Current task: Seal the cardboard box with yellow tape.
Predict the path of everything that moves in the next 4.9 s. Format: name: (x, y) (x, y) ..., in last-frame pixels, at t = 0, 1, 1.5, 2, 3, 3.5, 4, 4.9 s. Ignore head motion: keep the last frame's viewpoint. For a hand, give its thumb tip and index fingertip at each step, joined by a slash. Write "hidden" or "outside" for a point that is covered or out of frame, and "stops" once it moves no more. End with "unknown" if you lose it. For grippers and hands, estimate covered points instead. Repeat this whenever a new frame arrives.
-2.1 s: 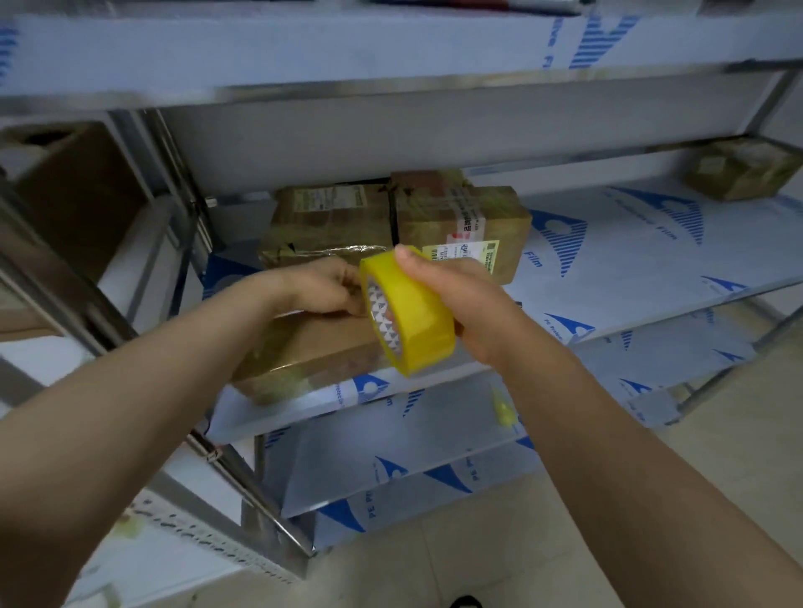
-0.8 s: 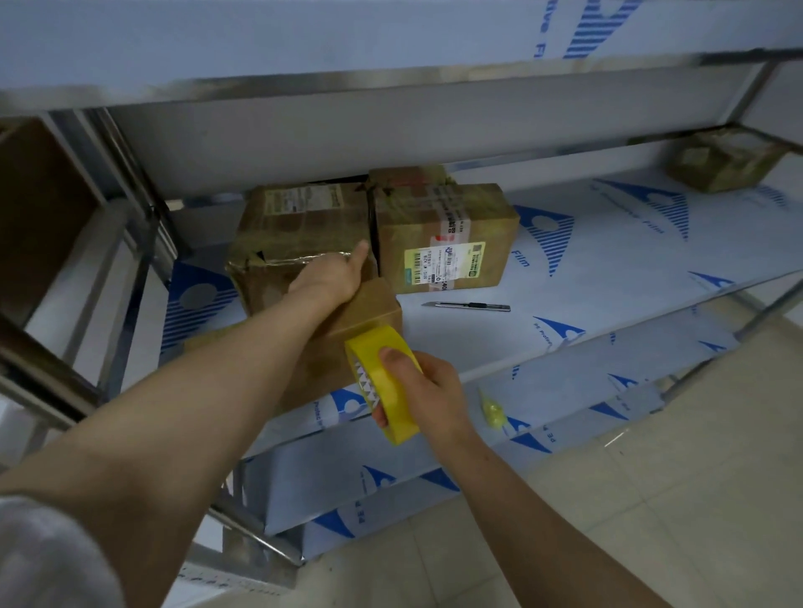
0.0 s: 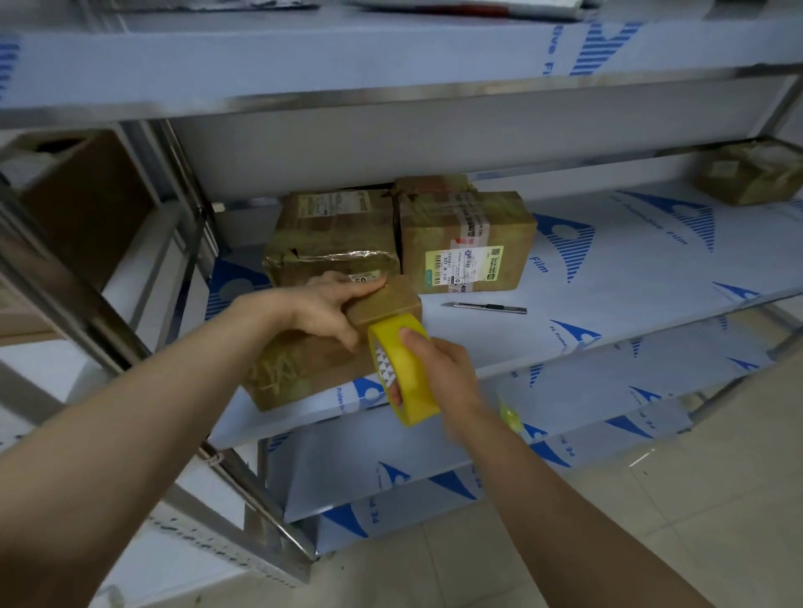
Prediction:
yellow tape roll: (403, 369) (381, 296) (450, 377) (452, 425) (438, 418) (436, 419) (457, 386) (436, 305)
flat cardboard box with barcode label: (329, 343) (346, 369) (344, 369) (349, 369) (342, 365) (343, 365) (337, 386) (343, 362)
left hand: (359, 344)/(382, 281) (396, 391)/(352, 305) (395, 390)/(353, 301) (384, 386)/(369, 313) (453, 333)/(407, 291) (418, 324)/(377, 287) (388, 391)/(390, 340) (414, 346)/(389, 304)
right hand: (394, 328)/(394, 355) (372, 259)/(391, 290) (432, 334)/(441, 361) (443, 397)/(450, 422) (437, 379)/(468, 426) (434, 379)/(466, 426) (437, 349)/(435, 351) (420, 247)/(427, 283)

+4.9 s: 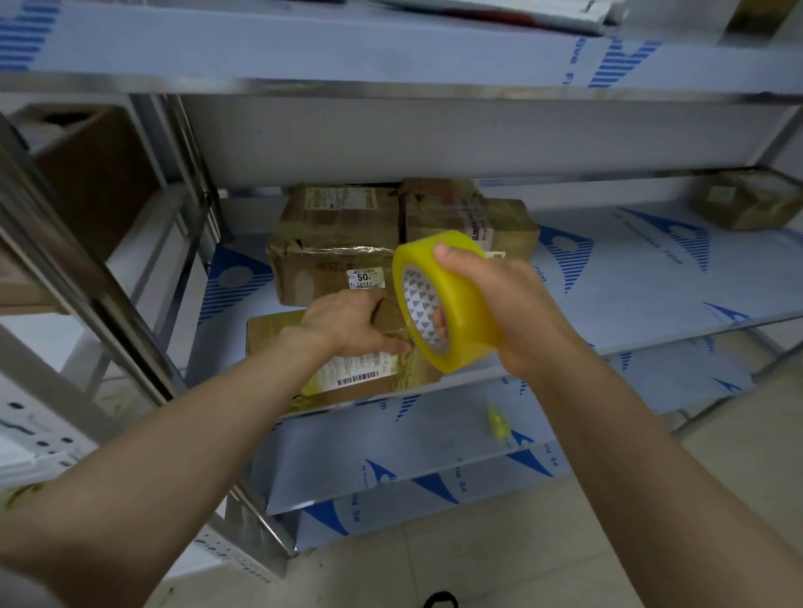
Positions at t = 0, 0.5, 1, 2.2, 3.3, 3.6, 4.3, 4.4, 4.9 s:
yellow tape roll: (443, 301) (443, 395) (441, 390) (407, 309) (445, 395) (440, 417) (431, 418) stops
flat cardboard box with barcode label: (341, 355) (356, 354) (344, 350) (353, 382) (343, 346) (345, 348) (340, 350) stops
left hand: (413, 343)/(390, 300) (404, 308)/(398, 314) (441, 274)/(408, 293) (387, 336)/(374, 296) (394, 368)/(366, 283) (383, 364)/(365, 292) (410, 272)/(388, 289) (406, 270)/(387, 292) (444, 310)/(398, 278)
right hand: (431, 243)/(435, 278) (452, 363)/(438, 391) (448, 370)/(443, 403) (389, 269)/(394, 277) (430, 368)/(429, 387) (431, 388)/(427, 419) (430, 394)/(436, 437) (431, 389)/(431, 436) (425, 382)/(427, 429)

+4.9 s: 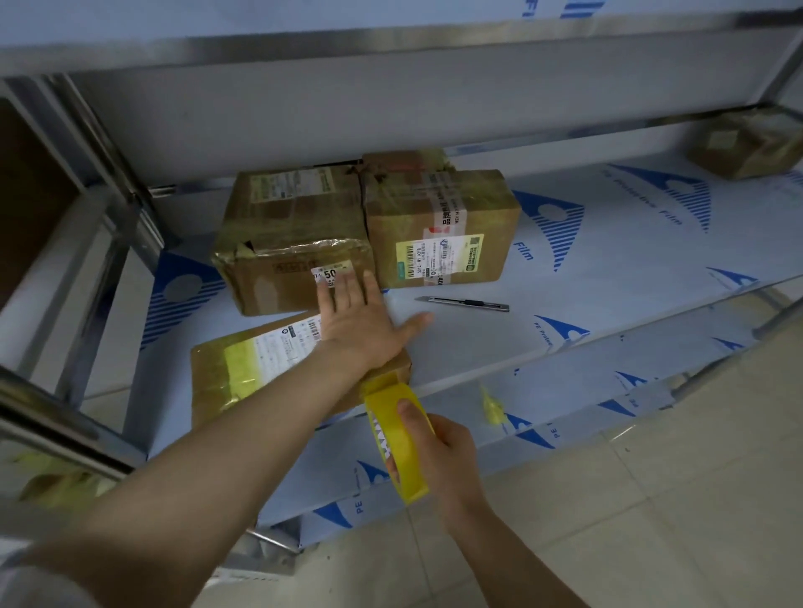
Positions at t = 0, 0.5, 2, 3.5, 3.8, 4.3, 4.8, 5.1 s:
yellow tape roll: (400, 440) (400, 442) (362, 333) (381, 368) (375, 326) (347, 286) (416, 454) (411, 462)
flat cardboard box with barcode label: (299, 370) (300, 370) (280, 354) (286, 362) (307, 386) (306, 373) stops
left hand: (416, 310)/(362, 275) (379, 298)/(335, 278) (348, 339)/(337, 277) (329, 352)/(341, 268) (337, 325)/(342, 307) (362, 394)/(319, 304) (364, 395)/(321, 304) (353, 384)/(320, 309)
right hand: (395, 404)/(403, 455) (393, 401)/(404, 457) (344, 267)/(345, 313) (379, 315)/(385, 348) (352, 288)/(344, 299) (323, 254)/(342, 283) (394, 406)/(388, 449) (402, 426)/(406, 470)

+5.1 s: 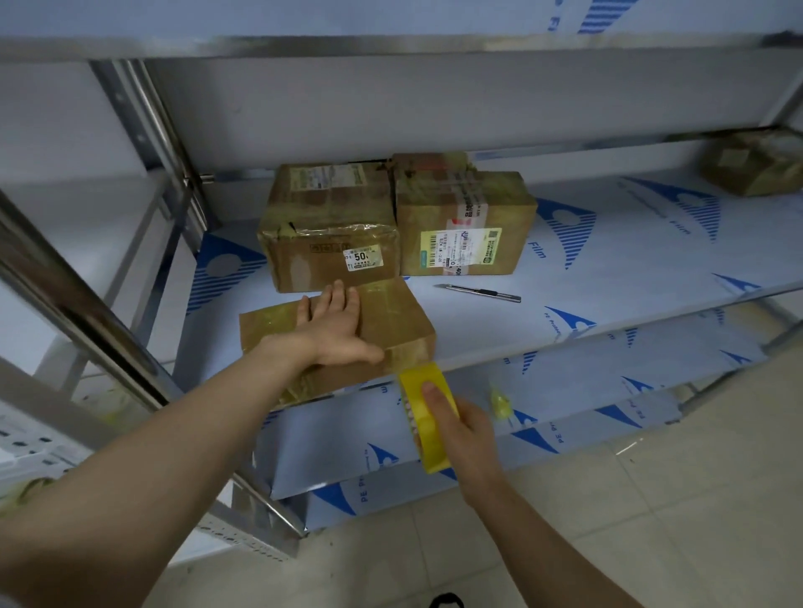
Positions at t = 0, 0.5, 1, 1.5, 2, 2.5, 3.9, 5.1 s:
yellow tape roll: (429, 416) (424, 408) (422, 401) (421, 400) (447, 355) (392, 239) (387, 265) (415, 412)
flat cardboard box with barcode label: (338, 341) (335, 342) (330, 344) (333, 341) (323, 352) (319, 322) (334, 344) (334, 329)
left hand: (377, 353)/(350, 287) (398, 262)/(371, 283) (449, 312)/(405, 270) (395, 267)/(391, 266) (382, 339)/(388, 310) (378, 303)/(364, 252) (386, 358)/(356, 282) (415, 295)/(366, 261)
right hand: (422, 385)/(424, 424) (419, 388)/(436, 426) (419, 376)/(442, 415) (417, 370)/(434, 413) (434, 328)/(422, 335) (380, 181)/(381, 217) (365, 213)/(376, 244) (412, 378)/(421, 422)

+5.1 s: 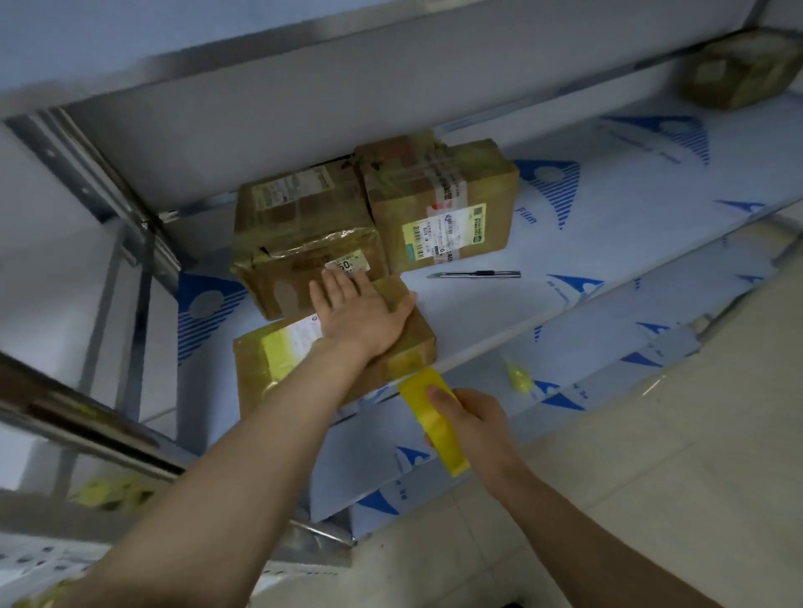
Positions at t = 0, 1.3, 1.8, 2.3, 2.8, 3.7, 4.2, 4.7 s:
yellow tape roll: (435, 420) (433, 417) (429, 423) (434, 421) (429, 426) (448, 442) (445, 440) (438, 441)
slim black and silver pen: (476, 275) (476, 275) (476, 275) (476, 275) (476, 275) (455, 274) (468, 264) (418, 343)
left hand: (410, 296)/(351, 269) (428, 351)/(400, 290) (414, 363)/(399, 296) (412, 347)/(385, 381) (424, 367)/(420, 359) (419, 382)/(424, 387) (415, 380)/(420, 385) (412, 379)/(412, 385)
right hand: (425, 386)/(444, 429) (432, 385)/(441, 414) (427, 382)/(428, 404) (424, 380)/(424, 383) (400, 358)/(376, 330) (474, 271)/(463, 259) (493, 273)/(480, 269) (439, 333)/(438, 336)

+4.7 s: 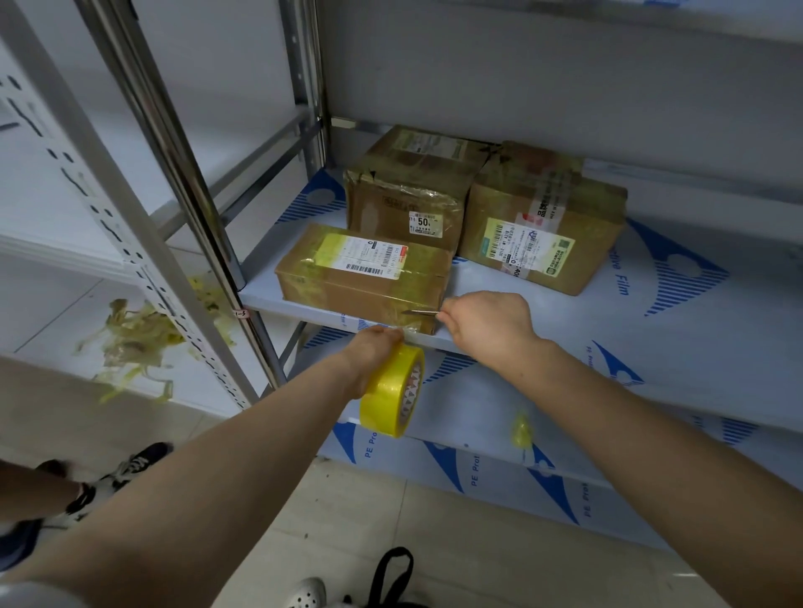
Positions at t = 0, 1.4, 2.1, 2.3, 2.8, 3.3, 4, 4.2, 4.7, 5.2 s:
yellow tape roll: (391, 389) (389, 385) (371, 399) (372, 398) (406, 397) (385, 347) (372, 320) (370, 305) (384, 319) (385, 329)
flat cardboard box with barcode label: (364, 277) (359, 278) (363, 276) (373, 279) (434, 286) (443, 289) (436, 282) (427, 282) (429, 285) (433, 287)
slim black and silver pen: (433, 312) (531, 316) stops
left hand: (404, 330)/(404, 338) (400, 329)/(394, 333) (390, 339)/(392, 343) (392, 351)/(390, 347) (437, 349)/(435, 346) (397, 291)/(401, 290) (363, 268)/(354, 266) (372, 218)/(360, 225) (375, 224)/(366, 226) (376, 237)/(364, 240)
right hand: (445, 306)/(446, 311) (396, 286)/(392, 254) (398, 321)/(390, 264) (426, 315)/(399, 263) (450, 316)/(444, 282) (404, 362)/(396, 374) (377, 301)/(366, 321) (363, 283)/(363, 283) (390, 270)/(398, 301) (391, 275)/(404, 310)

